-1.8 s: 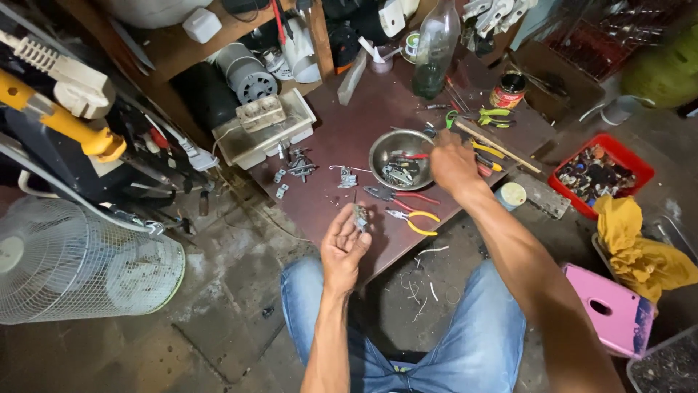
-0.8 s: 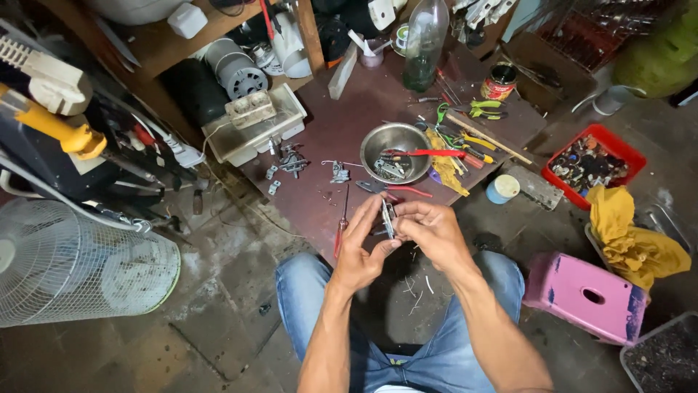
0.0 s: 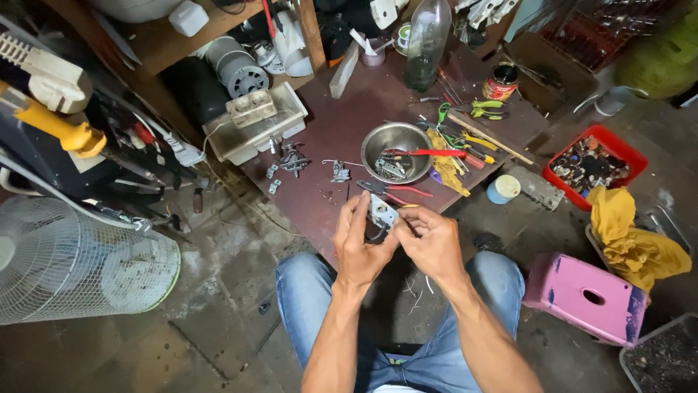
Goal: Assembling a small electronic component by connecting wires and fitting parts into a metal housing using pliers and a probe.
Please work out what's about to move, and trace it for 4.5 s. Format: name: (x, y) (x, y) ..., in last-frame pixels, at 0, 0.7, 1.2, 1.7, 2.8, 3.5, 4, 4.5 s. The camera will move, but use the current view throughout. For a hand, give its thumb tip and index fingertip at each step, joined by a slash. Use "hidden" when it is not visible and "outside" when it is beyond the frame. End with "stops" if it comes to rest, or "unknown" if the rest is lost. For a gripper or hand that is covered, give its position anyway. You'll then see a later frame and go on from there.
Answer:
gray metal base plate: (381, 214) (387, 214) (377, 211) (367, 204) (363, 210) (366, 214) (368, 218) (367, 227)
shiny metal bracket with holes: (384, 212) (390, 212) (383, 203) (380, 196) hidden hidden hidden (378, 215)
left hand: (395, 224)/(368, 194) (390, 225)/(382, 192) (386, 226)/(369, 188) (379, 227)/(362, 194) (357, 221)/(368, 198) (365, 226)/(371, 202) (367, 224)/(377, 210) (352, 217)/(359, 228)
right hand: (399, 221)/(397, 213) (395, 229)/(399, 229) (403, 218)/(400, 207) (395, 203)/(395, 202) (369, 224)/(370, 214) (372, 221)/(372, 207) (374, 221)/(374, 208) (383, 212)/(384, 208)

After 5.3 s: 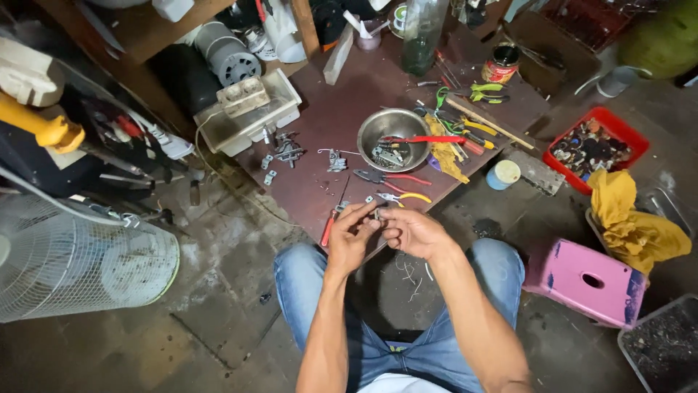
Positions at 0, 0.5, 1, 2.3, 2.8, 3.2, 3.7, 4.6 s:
small metal contact piece: (376, 215) (344, 206) (341, 210) (395, 225) (396, 230) (395, 231) (395, 234) (392, 227)
left hand: (378, 223)/(376, 204) (345, 213)/(340, 201) (342, 216)/(340, 203) (395, 232)/(397, 215) (396, 239)/(396, 226) (397, 238)/(397, 223) (395, 240)/(396, 227) (391, 232)/(394, 220)
right hand: (380, 214)/(379, 216) (382, 194)/(389, 189) (458, 154)/(460, 151) (425, 254)/(429, 253) (423, 249)/(429, 249) (421, 252)/(428, 252) (422, 252)/(429, 254) (414, 245)/(422, 248)

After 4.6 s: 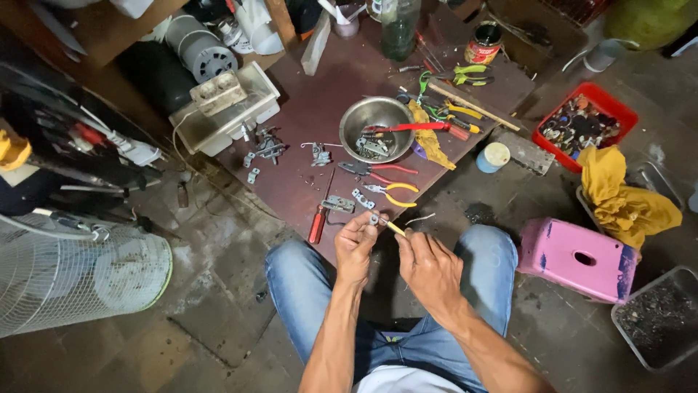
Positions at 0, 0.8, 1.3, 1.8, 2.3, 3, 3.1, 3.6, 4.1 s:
pale yellow utility knife: (399, 231) (404, 244) (407, 245) (406, 248) (407, 232) (406, 233) (406, 232) (402, 237) (404, 240)
right hand: (397, 237)/(405, 239) (407, 249)/(407, 251) (409, 252)/(411, 253) (409, 254)/(413, 254) (406, 237)/(413, 235) (408, 239)/(415, 239) (407, 237)/(414, 239) (402, 242)/(407, 242) (401, 241)/(401, 242)

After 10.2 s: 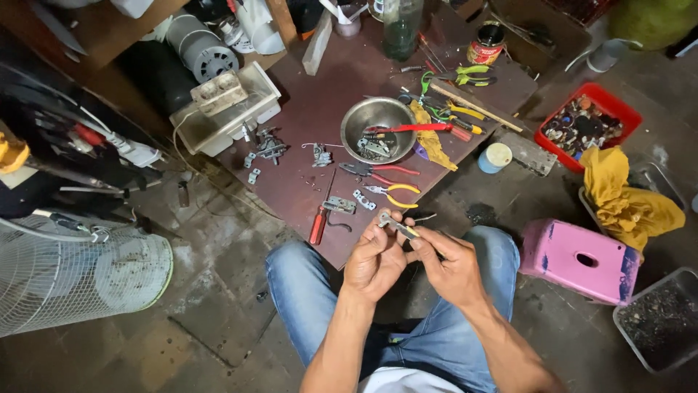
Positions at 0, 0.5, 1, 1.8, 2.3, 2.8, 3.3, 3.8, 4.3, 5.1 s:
small metal contact piece: (384, 219) (388, 221) (388, 219) (388, 224) (386, 222) (376, 138) hidden hidden hidden hidden
pale yellow utility knife: (411, 233) (408, 239) (410, 237) (415, 231) (413, 232) (449, 217) (459, 223) (449, 186) (430, 180) (422, 245)
left hand: (382, 226)/(391, 215) (385, 227)/(392, 216) (386, 227)/(392, 216) (388, 231)/(394, 218) (384, 227)/(389, 213) (372, 144)/(379, 131) (369, 123)/(380, 91) (314, 178)/(315, 168) (350, 224)/(347, 214) (402, 236)/(397, 222)
right hand: (415, 238)/(412, 228) (409, 243)/(400, 232) (411, 246)/(404, 233) (416, 237)/(411, 227) (417, 238)/(413, 232) (450, 227)/(446, 219) (460, 235)/(460, 222) (449, 196)/(453, 191) (440, 188)/(433, 182) (430, 255)/(420, 243)

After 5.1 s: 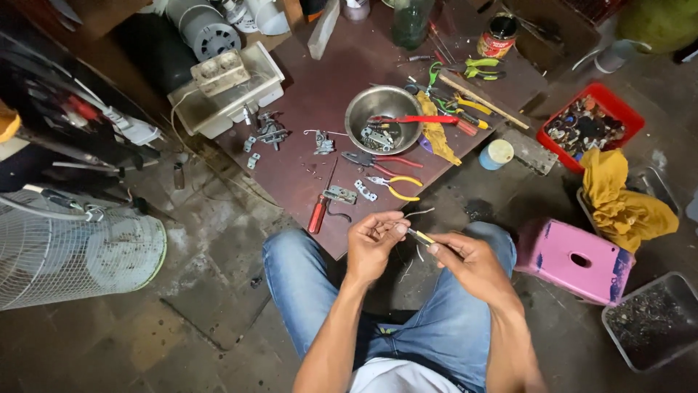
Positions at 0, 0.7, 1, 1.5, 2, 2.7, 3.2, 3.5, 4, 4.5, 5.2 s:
shiny metal bracket with holes: (365, 191) (365, 191) (365, 191) (365, 191) (369, 193) (392, 221) (396, 230) (395, 233) (394, 233) (399, 242) (398, 226)
pale yellow utility knife: (425, 238) (426, 244) (424, 243) (451, 192) (446, 202) (440, 235) (430, 245) (427, 246) (427, 246) (426, 243) (421, 237)
left hand: (406, 228)/(401, 213) (405, 233)/(406, 230) (406, 234)/(398, 220) (397, 236)/(394, 251) (387, 208)/(363, 184) (407, 243)/(385, 192) (411, 252)/(389, 205) (408, 255)/(387, 208) (407, 254)/(392, 208) (405, 265)/(403, 213) (407, 232)/(392, 205)
right hand: (432, 249)/(423, 236) (436, 251)/(427, 242) (433, 251)/(424, 243) (452, 203)/(453, 194) (447, 210)/(447, 202) (444, 238)/(439, 234) (434, 248)/(429, 244) (436, 250)/(430, 245) (434, 249)/(431, 249) (439, 241)/(429, 242) (425, 242)/(424, 237)

